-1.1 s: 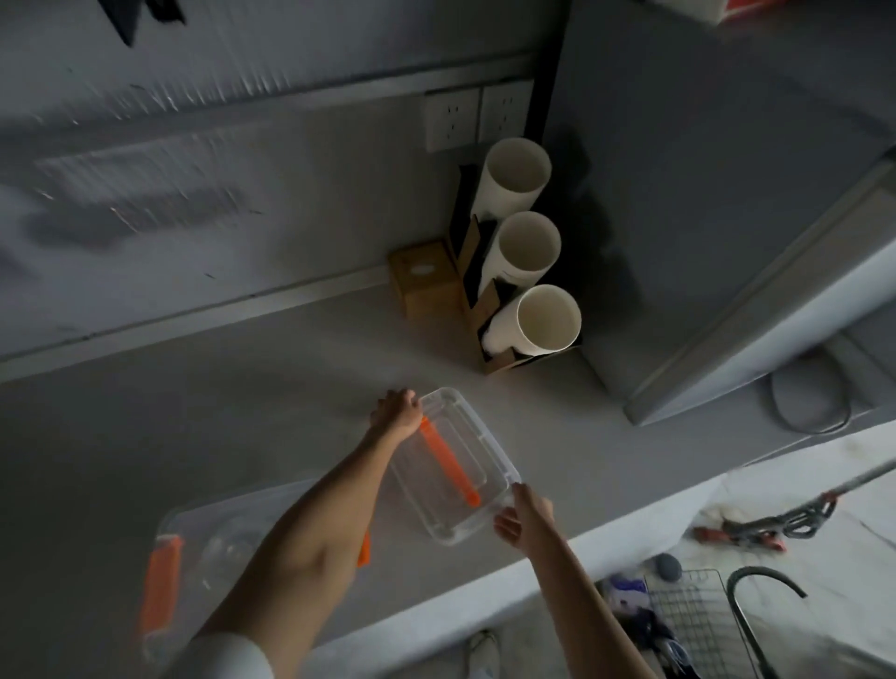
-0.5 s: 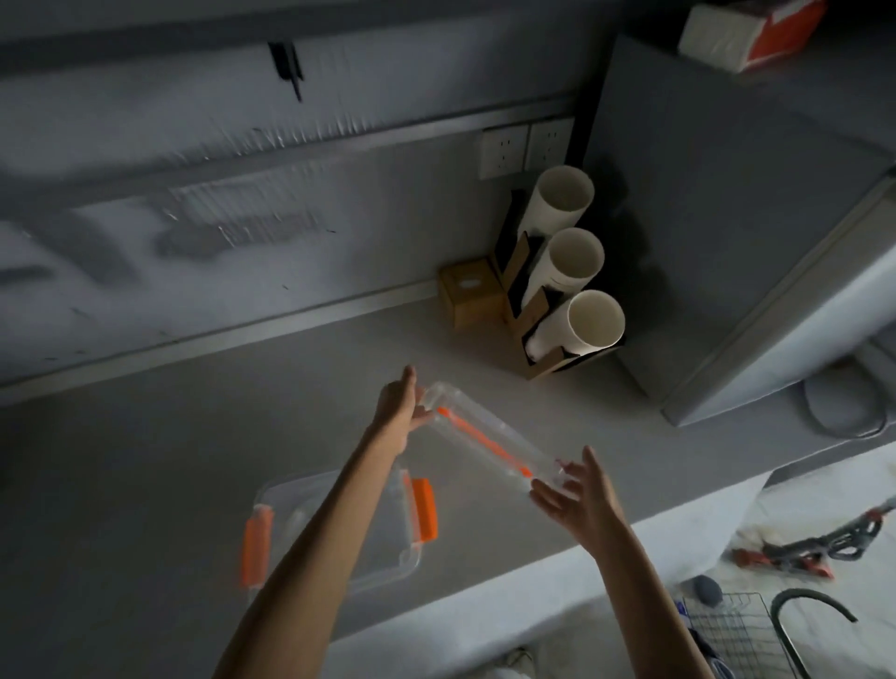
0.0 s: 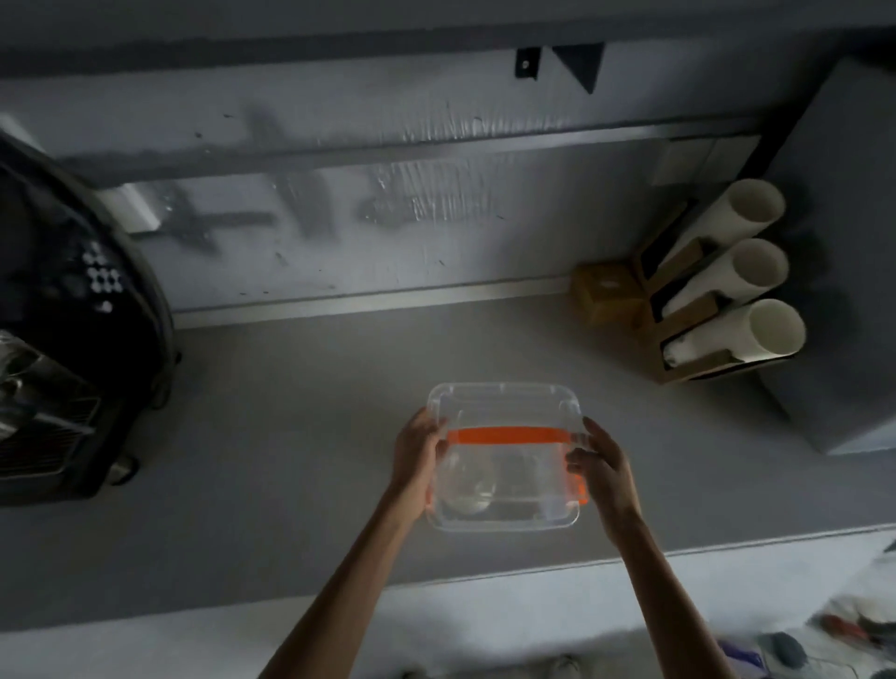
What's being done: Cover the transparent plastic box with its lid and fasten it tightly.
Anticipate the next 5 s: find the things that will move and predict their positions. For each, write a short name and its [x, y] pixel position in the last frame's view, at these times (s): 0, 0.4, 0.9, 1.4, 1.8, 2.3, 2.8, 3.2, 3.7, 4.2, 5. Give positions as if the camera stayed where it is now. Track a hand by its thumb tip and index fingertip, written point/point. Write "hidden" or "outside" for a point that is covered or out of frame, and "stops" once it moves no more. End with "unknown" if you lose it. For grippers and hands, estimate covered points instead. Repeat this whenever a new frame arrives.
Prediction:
clear plastic lid with orange handle: [505, 451] [498, 464] [495, 466] [498, 473] [497, 467] [499, 473] [499, 475] [500, 475] [498, 471] stops
left hand: [448, 427]/[451, 412] [429, 454]/[414, 431] [427, 454]/[422, 444] [431, 455]/[425, 446] [430, 448]/[427, 440] [452, 406]/[433, 388] [473, 422]/[463, 404] [465, 429]/[457, 390] [456, 481]/[426, 481] [444, 478]/[435, 466] [426, 455]/[429, 451]
right hand: [573, 454]/[580, 418] [571, 443]/[573, 421] [560, 448]/[560, 433] [563, 459]/[559, 448] [565, 455]/[561, 441] [551, 412]/[572, 387] [520, 415]/[527, 387] [532, 416]/[540, 383] [551, 479]/[582, 460] [569, 472]/[570, 455] [568, 451]/[555, 441]

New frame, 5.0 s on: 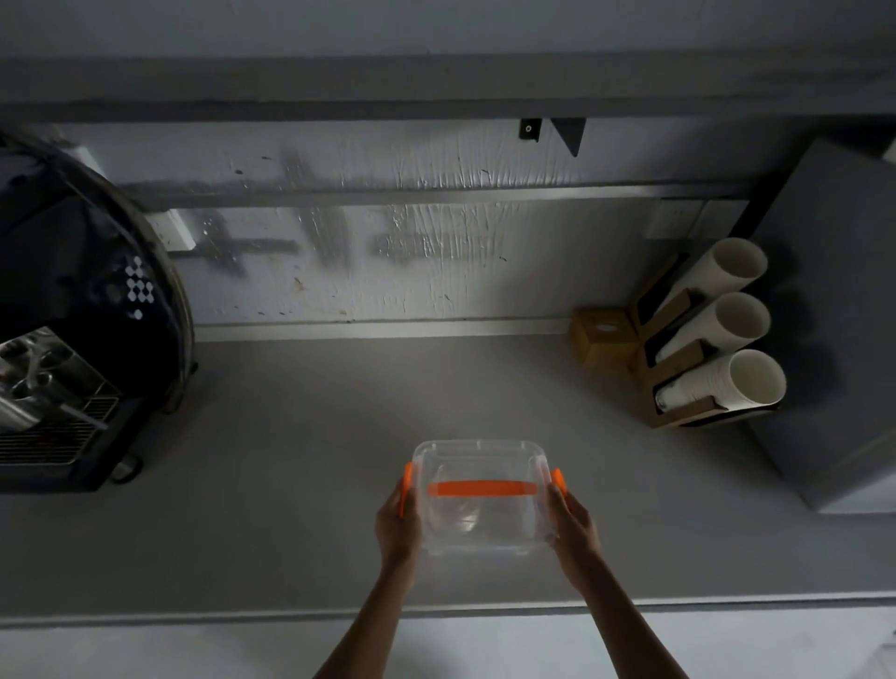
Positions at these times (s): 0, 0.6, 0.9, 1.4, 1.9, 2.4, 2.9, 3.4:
clear plastic lid with orange handle: [482, 491] [482, 492] [481, 493] [482, 493] [481, 498] [479, 492] [455, 477] [430, 452]
clear plastic box with orange latches: [482, 503] [482, 503] [482, 504] [482, 504] [481, 509] [479, 503] [455, 490] [430, 464]
left hand: [412, 474]/[417, 472] [427, 495]/[409, 473] [420, 498]/[409, 471] [426, 501]/[410, 468] [442, 491]/[432, 454] [459, 499]/[444, 455] [410, 498]/[400, 493] [391, 465]/[377, 466]
right hand: [548, 482]/[538, 472] [551, 482]/[543, 474] [561, 490]/[545, 475] [541, 493]/[549, 473] [515, 509]/[529, 463] [507, 501]/[520, 456] [507, 505]/[509, 507] [474, 477]/[477, 476]

